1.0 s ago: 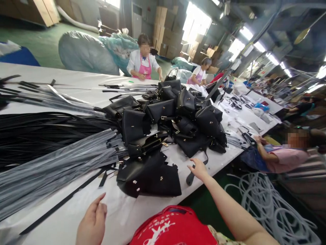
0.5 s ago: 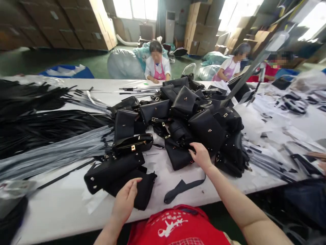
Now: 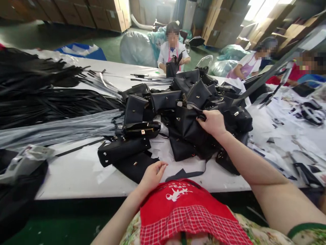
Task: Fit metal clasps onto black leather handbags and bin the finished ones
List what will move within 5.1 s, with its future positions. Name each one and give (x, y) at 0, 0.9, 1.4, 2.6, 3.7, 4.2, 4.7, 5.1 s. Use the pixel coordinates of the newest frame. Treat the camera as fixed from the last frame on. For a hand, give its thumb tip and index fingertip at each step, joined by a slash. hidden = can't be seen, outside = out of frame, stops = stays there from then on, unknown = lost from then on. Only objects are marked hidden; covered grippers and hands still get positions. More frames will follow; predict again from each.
black leather handbag: (191, 124) (175, 153) (175, 150) (179, 159) (183, 157) (201, 151) (250, 87) (242, 95)
left hand: (166, 166)/(168, 167) (161, 170)/(154, 160) (155, 161)/(154, 155) (158, 164)/(160, 163) (160, 165)/(161, 162) (161, 156)/(157, 150) (159, 162)/(159, 160) (155, 169)/(154, 167)
right hand: (197, 122)/(202, 121) (157, 162)/(157, 164) (160, 156)/(159, 158) (164, 167)/(163, 168) (164, 173)/(166, 168) (202, 135)/(203, 136) (272, 79)/(271, 75) (200, 141)/(200, 136)

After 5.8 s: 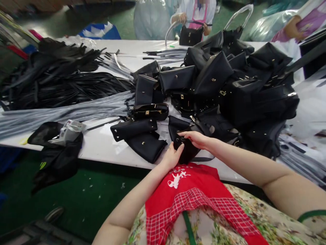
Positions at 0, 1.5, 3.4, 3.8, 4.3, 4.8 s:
black leather handbag: (185, 142) (187, 159) (279, 35) (256, 58) stops
black handbag with strap: hidden hidden (221, 124) (216, 125) (216, 131) (210, 126)
right hand: (183, 136)/(176, 136) (168, 155)/(166, 155) outside/(304, 58) (218, 138)/(223, 136) (220, 154)/(213, 149) (206, 147)/(205, 140)

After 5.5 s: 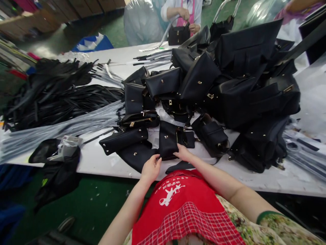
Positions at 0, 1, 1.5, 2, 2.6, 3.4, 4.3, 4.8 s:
black leather handbag: (170, 140) (174, 154) (179, 145) (176, 154) (178, 161) (177, 152) (178, 158) (178, 155)
left hand: (160, 158)/(159, 156) (164, 138)/(167, 135) (164, 162)/(158, 155) (158, 165)/(159, 159) (157, 165)/(158, 157) (156, 162)/(159, 155) (158, 161)/(161, 156) unknown
right hand: (175, 152)/(174, 148) (195, 175)/(191, 170) (161, 161)/(163, 160) (166, 164)/(158, 164) (164, 158)/(168, 161) (162, 161)/(161, 160) (163, 161)/(164, 161) (160, 164)/(162, 162)

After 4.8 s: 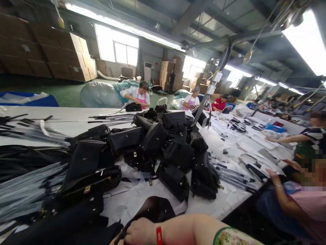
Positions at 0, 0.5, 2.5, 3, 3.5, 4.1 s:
black leather handbag: (150, 214) (146, 222) (194, 125) hidden hidden (183, 140)
black handbag with gold studs: (64, 214) (64, 214) (64, 214) (57, 233) (55, 220) (125, 236)
right hand: (128, 244)/(130, 240) (131, 241)/(134, 243) (171, 161)/(169, 164) (98, 213)/(96, 201) (81, 224)/(91, 217) (125, 232)/(131, 244)

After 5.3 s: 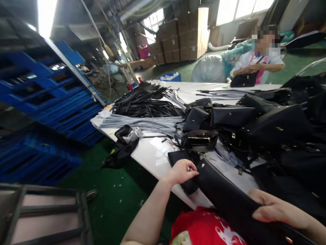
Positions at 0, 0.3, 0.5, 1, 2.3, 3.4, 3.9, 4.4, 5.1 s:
black handbag with gold studs: (232, 201) (240, 208) (242, 209) (242, 208) (244, 208) (241, 208) (251, 213) (262, 220) (264, 218)
left hand: (198, 174)/(197, 173) (195, 174)/(193, 172) (192, 170)/(191, 172) (196, 176)/(193, 176) (197, 175)/(195, 179) (196, 179)/(196, 181) (204, 184)/(202, 191) (209, 186)/(205, 186) (211, 178)/(211, 177)
right hand: (255, 214)/(259, 212) (251, 212)/(258, 213) (254, 214)/(266, 223) (253, 216)/(264, 226) (255, 218)/(265, 231) (255, 220)/(262, 224) unknown

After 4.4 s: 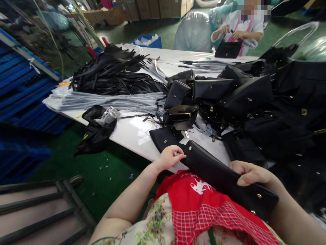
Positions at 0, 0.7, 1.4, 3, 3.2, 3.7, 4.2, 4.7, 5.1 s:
black handbag with gold studs: (227, 178) (227, 177) (228, 168) (249, 146) (230, 165) (222, 157) stops
left hand: (186, 157)/(183, 158) (189, 150)/(188, 149) (175, 142)/(170, 143) (196, 145)/(196, 152) (212, 164)/(211, 174) (220, 169)/(214, 179) (210, 168)/(205, 168) (211, 178)/(222, 174) (213, 178)/(219, 175)

